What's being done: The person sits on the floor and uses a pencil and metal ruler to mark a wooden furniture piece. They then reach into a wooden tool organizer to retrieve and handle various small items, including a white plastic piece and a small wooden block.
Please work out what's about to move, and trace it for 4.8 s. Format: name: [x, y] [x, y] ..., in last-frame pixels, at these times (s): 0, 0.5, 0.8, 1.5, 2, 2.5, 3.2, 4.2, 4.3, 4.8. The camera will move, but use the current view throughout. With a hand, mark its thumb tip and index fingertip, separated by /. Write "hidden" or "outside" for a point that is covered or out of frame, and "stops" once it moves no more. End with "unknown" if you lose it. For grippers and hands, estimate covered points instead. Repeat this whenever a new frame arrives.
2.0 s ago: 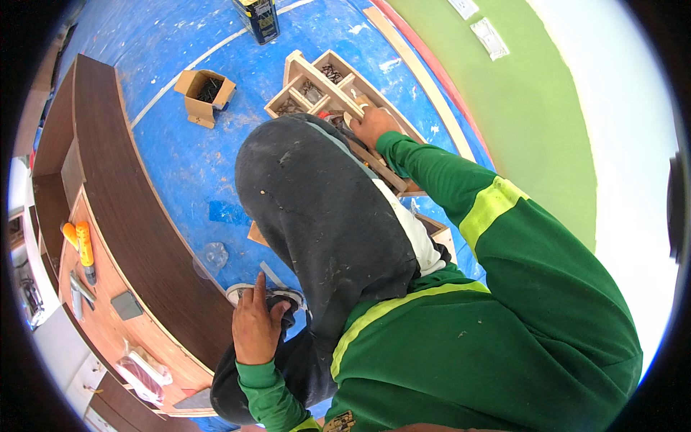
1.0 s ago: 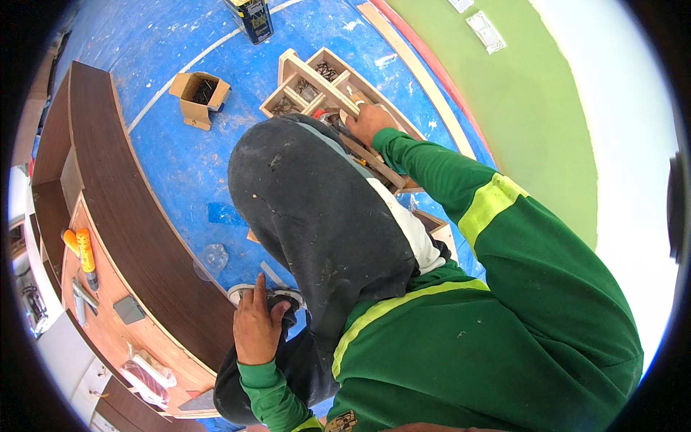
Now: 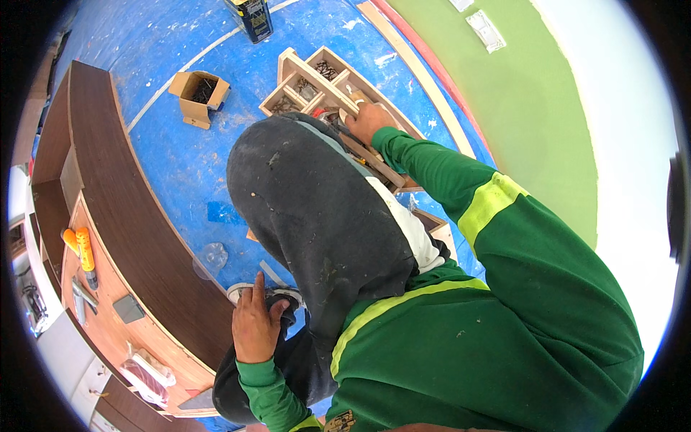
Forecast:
left hand: [284, 304]/[258, 274] [284, 302]/[256, 274] [289, 292]/[242, 257] [280, 294]/[260, 281] [283, 295]/[266, 281] [283, 295]/[266, 282] [282, 296]/[266, 282] [285, 295]/[266, 288] [287, 295]/[265, 290] [284, 295]/[264, 282]

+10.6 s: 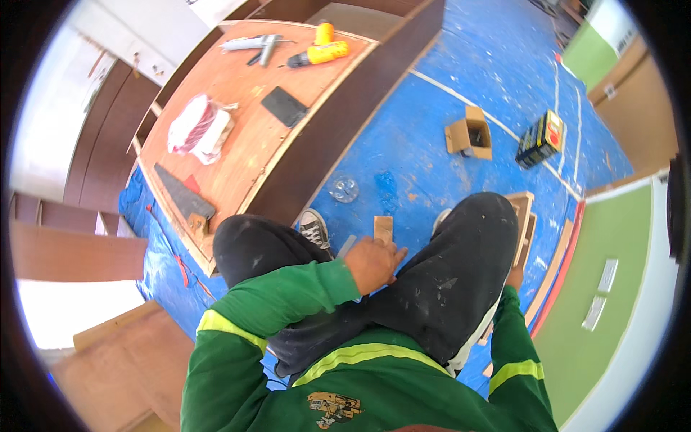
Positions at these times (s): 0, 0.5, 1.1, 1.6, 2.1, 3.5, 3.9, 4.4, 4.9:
small flat wooden block: [383, 229] [383, 229] [383, 229] [383, 229] [383, 229] [383, 229] [383, 229] [381, 222] [480, 196]
clear plastic cup: [343, 189] [343, 189] [343, 189] [346, 186] [332, 182] [569, 313] [498, 351] [498, 351] hidden
left hand: [389, 281]/[403, 250] [400, 258]/[403, 223] [346, 169]/[345, 125] [353, 193]/[334, 160] [341, 190]/[321, 167] [595, 261]/[626, 186] [364, 161]/[338, 154] [389, 237]/[369, 219] [458, 199]/[460, 165]
right hand: [506, 256]/[510, 263] [501, 250]/[508, 252] [609, 146]/[610, 131] [476, 142]/[495, 116] [441, 136]/[462, 106] [576, 320]/[576, 313] [495, 349]/[496, 347] [487, 364]/[483, 371] [525, 281]/[530, 282]

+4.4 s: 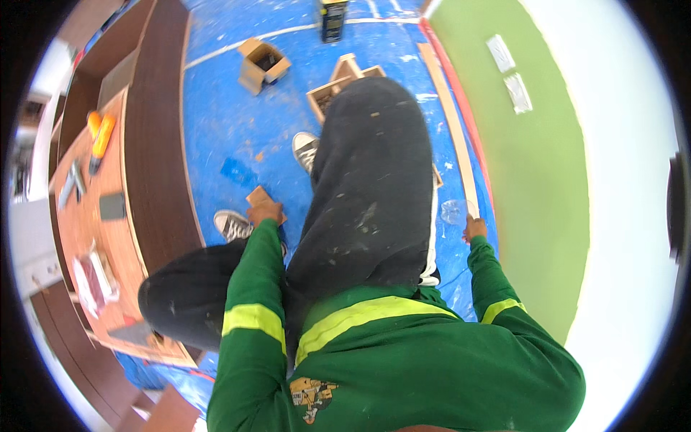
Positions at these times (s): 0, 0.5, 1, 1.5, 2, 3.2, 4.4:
small flat wooden block: [262, 201] [307, 102] [333, 97] [343, 81] [360, 76] stops
left hand: [281, 204]/[255, 208] [290, 124]/[266, 99] [321, 118]/[312, 86] [341, 99]/[321, 72] [341, 88]/[341, 93] [328, 160]/[330, 165] [342, 89]/[339, 96]
right hand: [468, 214]/[471, 221] [417, 128]/[425, 124] [360, 95]/[356, 100] [370, 80]/[368, 81] [384, 73]/[384, 75] [382, 76]/[382, 79] [375, 70]/[377, 71]

